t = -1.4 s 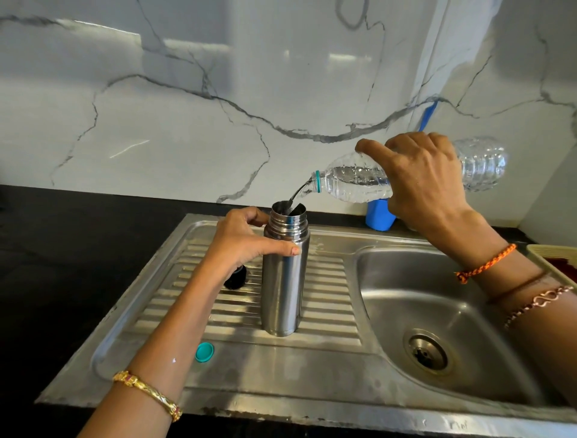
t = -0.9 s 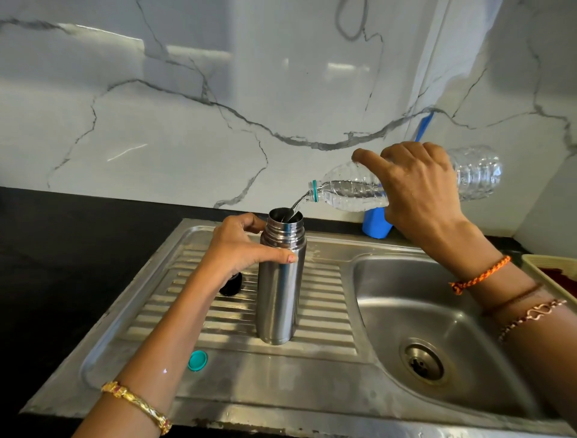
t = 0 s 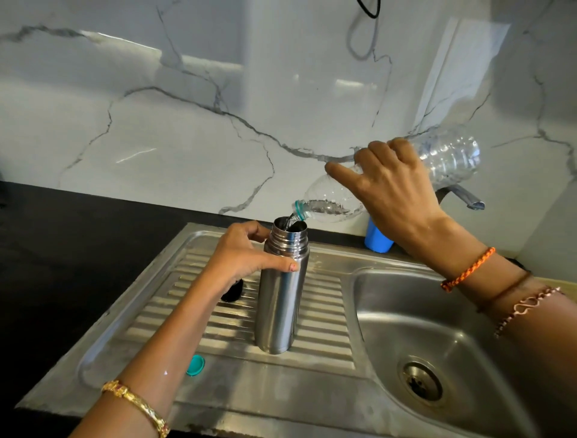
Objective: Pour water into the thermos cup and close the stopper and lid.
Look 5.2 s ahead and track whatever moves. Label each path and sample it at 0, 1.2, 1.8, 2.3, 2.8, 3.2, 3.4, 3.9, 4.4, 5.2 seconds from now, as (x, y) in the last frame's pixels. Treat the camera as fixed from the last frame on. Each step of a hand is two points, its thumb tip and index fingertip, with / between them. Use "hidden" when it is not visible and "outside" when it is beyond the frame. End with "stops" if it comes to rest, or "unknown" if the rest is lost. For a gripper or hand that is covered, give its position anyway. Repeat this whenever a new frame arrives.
clear plastic water bottle: (389, 179) (347, 145) (374, 226) (383, 257) (381, 235) (373, 264) (375, 290) (409, 303) (420, 292) (424, 300)
teal bottle cap: (195, 365) (195, 365) (195, 365) (195, 365) (195, 365) (195, 365) (195, 365) (277, 373) (395, 254) (412, 252)
left hand: (297, 265)/(278, 239) (298, 266)/(280, 238) (302, 264)/(280, 236) (293, 255)/(271, 230) (344, 294)/(335, 275) (339, 333)/(342, 331) (231, 350)/(216, 336) (287, 371)/(287, 354) (386, 257)/(390, 248) (403, 246)/(417, 247)
right hand: (390, 198)/(344, 170) (340, 167)/(308, 171) (356, 251)/(343, 199) (354, 262)/(378, 242) (355, 239)/(380, 226) (348, 275)/(372, 251) (347, 304)/(371, 274) (373, 314)/(404, 282) (401, 312)/(416, 274) (401, 325)/(396, 282)

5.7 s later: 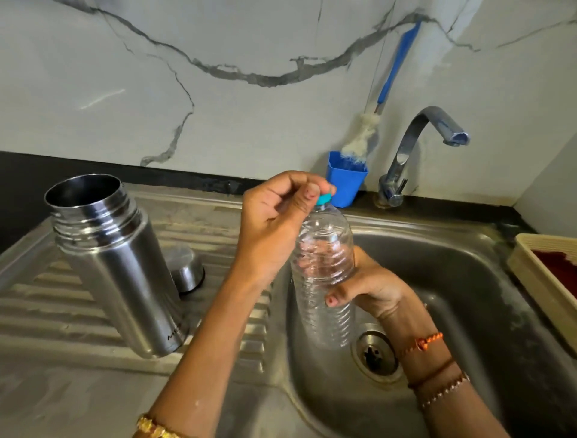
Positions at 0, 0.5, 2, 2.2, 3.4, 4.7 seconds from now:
clear plastic water bottle: (323, 273) (282, 156) (244, 130) stops
teal bottle cap: (323, 198) (287, 107) (255, 102) stops
steel thermos body: (122, 269) (122, 269) (122, 269) (122, 269) (122, 269) (128, 288)
black thermos stopper: (110, 267) (110, 267) (110, 267) (110, 267) (70, 177) (130, 186)
left hand: (322, 185)/(327, 185) (274, 245)/(254, 217) (129, 314)/(126, 308) (73, 295)/(53, 276) outside (119, 254)/(112, 201)
right hand: (331, 307)/(299, 263) (264, 172)/(286, 148) (249, 275)/(266, 259) (173, 344)/(204, 288) (14, 213)/(38, 192) (71, 202)/(50, 140)

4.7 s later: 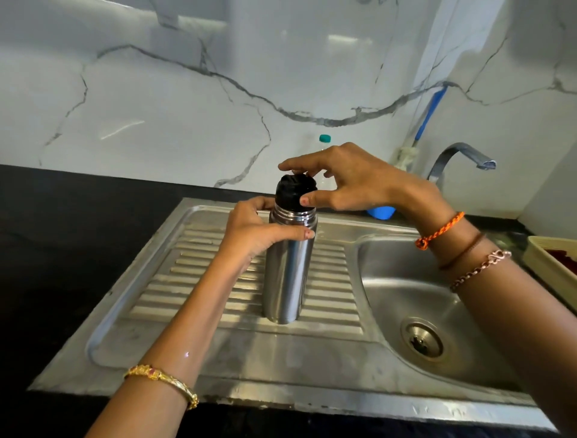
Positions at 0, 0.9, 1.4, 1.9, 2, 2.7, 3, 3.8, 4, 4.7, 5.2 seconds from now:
steel thermos body: (288, 262) (289, 262) (288, 264) (298, 254) (298, 254) (296, 260) (296, 260) (295, 269) stops
black thermos stopper: (296, 192) (294, 192) (296, 193) (306, 183) (305, 183) (305, 190) (306, 193) (294, 193) (304, 195) (299, 191) (301, 196)
left hand: (312, 231)/(290, 201) (314, 230)/(289, 203) (313, 233)/(288, 203) (287, 273)/(277, 256) (287, 278)/(271, 258) (322, 228)/(300, 209) (325, 233)/(310, 205) (325, 234)/(301, 210) (323, 240)/(301, 210) (326, 242)/(302, 214) (320, 244)/(300, 215)
right hand: (296, 198)/(276, 163) (268, 192)/(296, 172) (285, 200)/(274, 170) (277, 184)/(300, 177) (278, 184)/(295, 177) (285, 200)/(288, 185) (291, 200)/(284, 182) (270, 193)/(299, 177) (279, 202)/(299, 191) (278, 187)/(302, 177) (276, 199)/(297, 189)

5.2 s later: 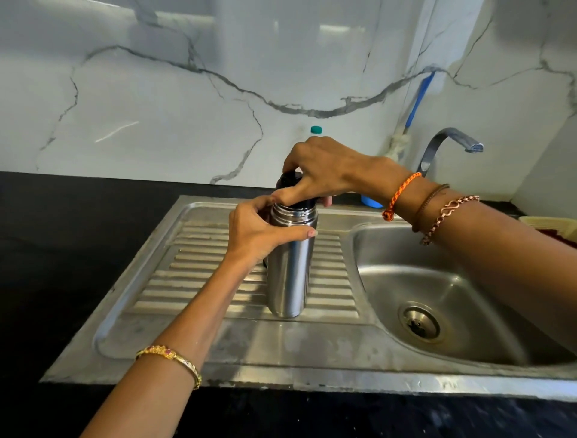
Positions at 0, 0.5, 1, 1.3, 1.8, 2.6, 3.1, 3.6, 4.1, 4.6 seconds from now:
left hand: (311, 232)/(291, 205) (320, 236)/(289, 205) (312, 238)/(293, 210) (307, 245)/(296, 211) stops
right hand: (266, 191)/(287, 180) (253, 177)/(291, 177) (260, 183)/(283, 189) (275, 201)/(289, 189) (312, 198)/(267, 186) (258, 204)/(292, 185) (264, 205)/(272, 173) (277, 202)/(268, 178) (281, 215)/(268, 172) (266, 200)/(270, 170)

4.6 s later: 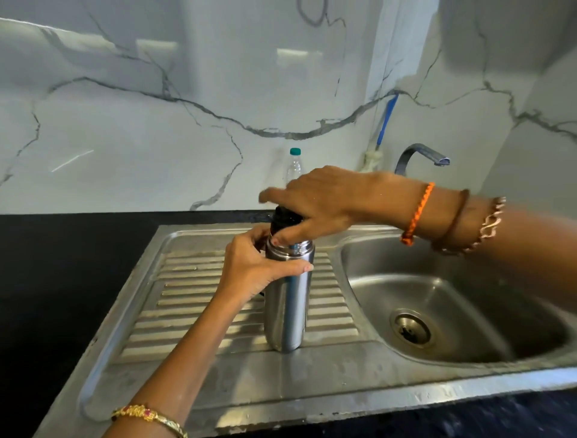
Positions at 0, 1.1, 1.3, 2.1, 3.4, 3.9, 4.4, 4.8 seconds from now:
steel thermos body: (288, 293) (287, 291) (288, 292) (289, 296) (227, 291) stops
black thermos stopper: (287, 222) (289, 226) (289, 227) (279, 220) (222, 222) (222, 222) hidden hidden
steel thermos lid: hidden hidden hidden hidden (273, 267) (245, 190) (223, 220) (222, 222)
left hand: (308, 267)/(289, 241) (312, 265)/(289, 236) (311, 272)/(292, 242) (317, 270)/(291, 245) (244, 250)/(215, 218) (245, 250)/(216, 227) (245, 255)/(223, 234) (245, 259)/(219, 238)
right hand: (265, 230)/(263, 198) (254, 212)/(285, 207) (264, 236)/(267, 216) (260, 213)/(288, 215) (264, 264)/(277, 250) (231, 191)/(246, 157) (194, 228)/(221, 197) (200, 229)/(220, 215)

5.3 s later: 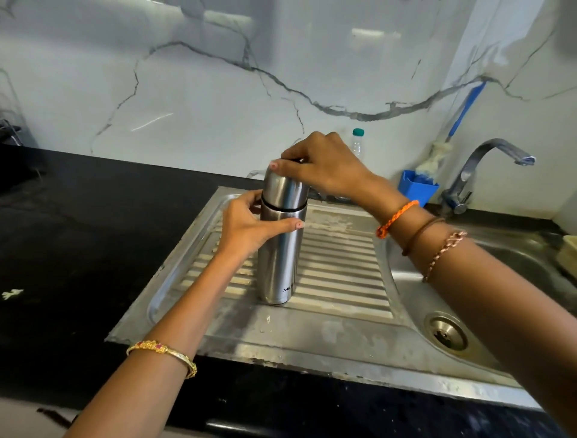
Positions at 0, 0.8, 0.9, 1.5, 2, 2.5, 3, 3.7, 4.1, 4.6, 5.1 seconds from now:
steel thermos lid: (286, 185) (286, 186) (285, 185) (286, 187) (286, 188) (281, 203) (290, 185) stops
left hand: (301, 220)/(276, 197) (301, 223)/(278, 196) (301, 225)/(279, 199) (299, 227)/(279, 201) (302, 228)/(280, 196) (308, 228)/(282, 198) (309, 224)/(280, 189) (309, 224)/(280, 191) (309, 222)/(279, 189) (312, 222)/(278, 197) (311, 225)/(289, 199)
right hand: (271, 157)/(289, 166) (261, 178)/(272, 154) (276, 185)/(272, 161) (260, 193)/(277, 167) (252, 182)/(279, 165) (256, 163)/(277, 170) (258, 174)/(300, 168) (253, 178)/(270, 168) (260, 177)/(302, 167) (259, 182)/(271, 167) (265, 190)/(274, 169)

